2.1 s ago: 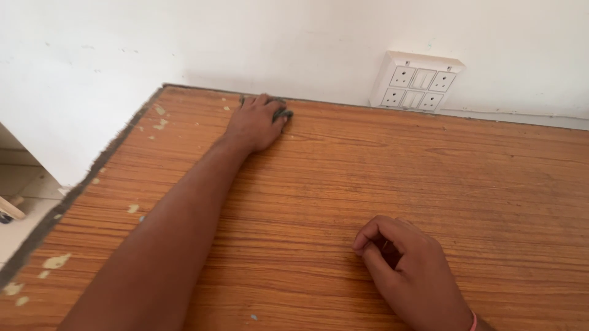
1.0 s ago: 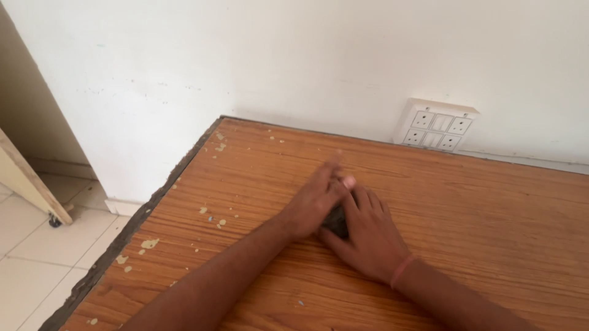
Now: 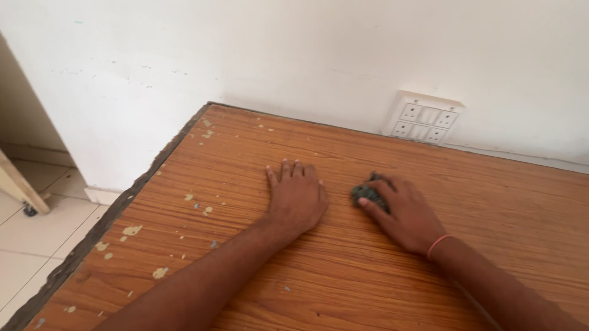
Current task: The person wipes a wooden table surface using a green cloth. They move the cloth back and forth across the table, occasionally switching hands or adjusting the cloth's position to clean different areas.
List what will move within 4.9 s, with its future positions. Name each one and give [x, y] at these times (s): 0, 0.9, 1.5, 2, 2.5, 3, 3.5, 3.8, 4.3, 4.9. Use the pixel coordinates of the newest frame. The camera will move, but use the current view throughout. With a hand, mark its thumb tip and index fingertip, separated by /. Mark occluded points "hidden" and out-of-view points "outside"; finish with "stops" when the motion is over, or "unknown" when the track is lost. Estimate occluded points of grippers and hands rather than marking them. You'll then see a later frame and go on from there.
green cloth: [370, 193] [354, 153] [404, 151] [357, 129] [318, 132] [333, 126] [293, 122] [299, 132] [271, 118] [255, 116]
left hand: [320, 185]/[305, 166] [316, 196]/[307, 177] [314, 196]/[305, 178] [313, 194]/[307, 178] [315, 197]/[309, 179] [320, 192]/[310, 179] [319, 193]/[309, 181] [320, 194]/[310, 180] [322, 194]/[312, 179] [325, 201]/[313, 186]
right hand: [364, 202]/[369, 185] [348, 153]/[356, 138] [398, 150]/[414, 141] [350, 128]/[363, 124] [314, 134]/[318, 122] [327, 126]/[338, 118] [288, 126]/[295, 112] [298, 136]/[299, 121] [265, 122]/[272, 109] [250, 119]/[257, 105]

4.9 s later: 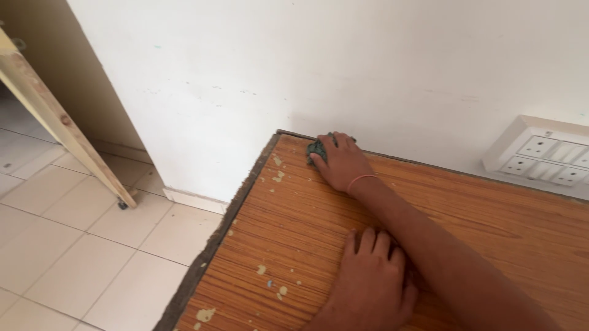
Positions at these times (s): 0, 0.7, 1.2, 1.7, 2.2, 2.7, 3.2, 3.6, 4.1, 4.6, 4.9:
green cloth: [319, 150] [292, 147] [256, 195] [260, 165] [316, 153] [407, 172] [404, 228] [416, 215] [469, 208] [444, 313] outside
left hand: [410, 285]/[392, 256] [408, 283]/[392, 247] [407, 279]/[401, 245] [410, 278]/[404, 238] [405, 278]/[392, 246] [399, 274]/[387, 246] [384, 262]/[380, 237] [386, 259]/[379, 238] [390, 256]/[371, 218] stops
right hand: [313, 155]/[322, 136] [286, 152]/[289, 134] [254, 206]/[244, 185] [260, 171]/[253, 154] [316, 157]/[313, 143] [407, 179]/[406, 161] [399, 242]/[392, 219] [414, 225]/[409, 203] [465, 213]/[462, 192] [433, 330]/[419, 292] outside/[466, 326]

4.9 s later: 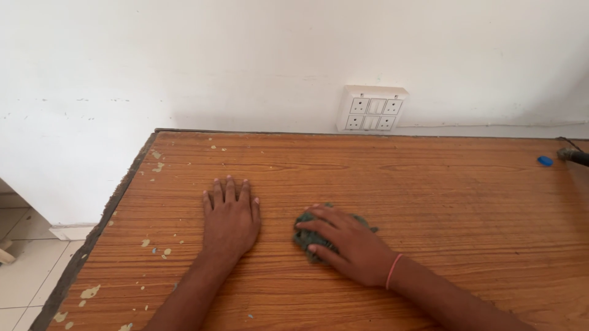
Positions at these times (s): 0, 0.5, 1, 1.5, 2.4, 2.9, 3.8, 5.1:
green cloth: [318, 234] [285, 229] [310, 279] [277, 291] [273, 304] [265, 296] [166, 195] [236, 209]
left hand: [256, 199]/[242, 180] [256, 199]/[244, 180] [255, 201]/[243, 184] [256, 204]/[243, 187] [274, 260]/[264, 224] [259, 317]/[274, 282] [171, 190]/[164, 178] [245, 207]/[239, 196]
right hand: [312, 248]/[301, 227] [277, 244]/[271, 222] [305, 302]/[291, 267] [271, 320]/[264, 269] [272, 327]/[278, 271] [280, 328]/outside [280, 325]/[299, 322] [274, 323]/[297, 329]

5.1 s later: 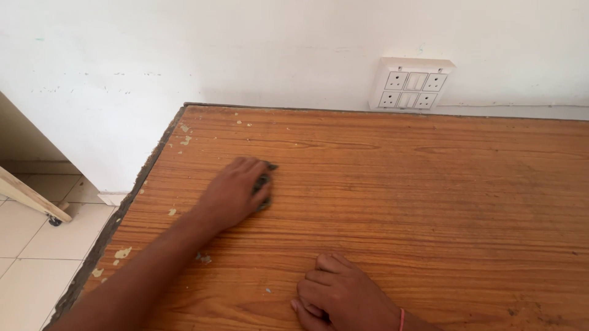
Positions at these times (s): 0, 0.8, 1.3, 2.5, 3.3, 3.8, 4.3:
green cloth: [262, 185] [208, 252] outside [316, 273] outside [346, 219] [320, 273]
left hand: [271, 183]/[265, 172] [217, 260]/[211, 239] outside/[196, 318] [286, 239]/[277, 201] [284, 233]/[278, 198] [285, 233]/[278, 198] [327, 307]/[312, 210]
right hand: [296, 302]/[320, 310] [303, 283]/[314, 290] [299, 288]/[313, 291] [313, 300]/[311, 269] outside [344, 240]/[343, 204] [317, 286]/[321, 229]

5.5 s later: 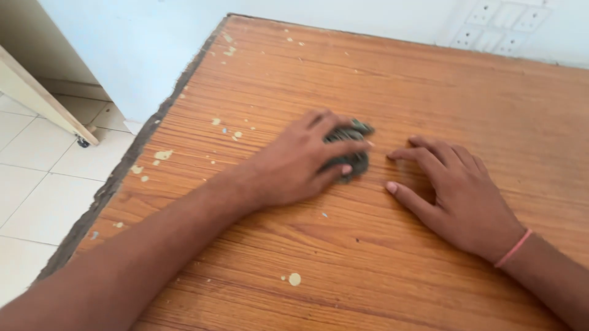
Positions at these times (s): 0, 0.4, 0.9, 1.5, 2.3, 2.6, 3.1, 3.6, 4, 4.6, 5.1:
green cloth: [346, 149] [309, 115] [314, 74] [398, 125] [404, 147] [389, 174] [355, 218] [404, 185] [358, 167] [300, 122] [312, 113]
left hand: [350, 172]/[364, 144] [315, 139]/[327, 119] [315, 87]/[321, 68] [397, 146]/[409, 128] [319, 161]/[327, 137] [322, 159]/[325, 144] [318, 152]/[316, 144] [350, 191]/[355, 141] [355, 189]/[372, 144] [305, 139]/[293, 100] [313, 119]/[305, 89]
right hand: [394, 188]/[397, 156] [392, 186]/[396, 152] [391, 183]/[396, 151] [396, 181]/[409, 151] [430, 161]/[410, 138] [406, 192]/[405, 174] [359, 251]/[345, 211] [395, 197]/[403, 171] [412, 193]/[419, 142] [390, 194]/[383, 174] [389, 193]/[385, 185]

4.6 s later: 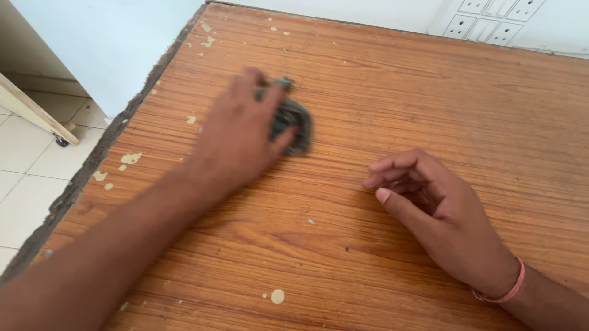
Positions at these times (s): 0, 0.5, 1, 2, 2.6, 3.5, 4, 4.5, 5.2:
green cloth: [288, 118] [301, 108] [259, 46] [351, 97] [384, 224] [402, 167] [345, 250] [411, 165] [373, 166]
left hand: [293, 137]/[280, 93] [302, 114]/[293, 82] [256, 47]/[246, 25] [342, 99]/[349, 79] [368, 183]/[404, 107] [314, 137]/[316, 112] [314, 139]/[317, 116] [345, 169]/[355, 122] [375, 189]/[386, 153]
right hand: [384, 196]/[377, 174] [384, 195]/[379, 186] [376, 197]/[370, 192] [377, 198]/[371, 197] [367, 210]/[376, 157] [409, 173]/[401, 154] [350, 278]/[331, 239] [423, 169]/[416, 140] [415, 182]/[426, 118]

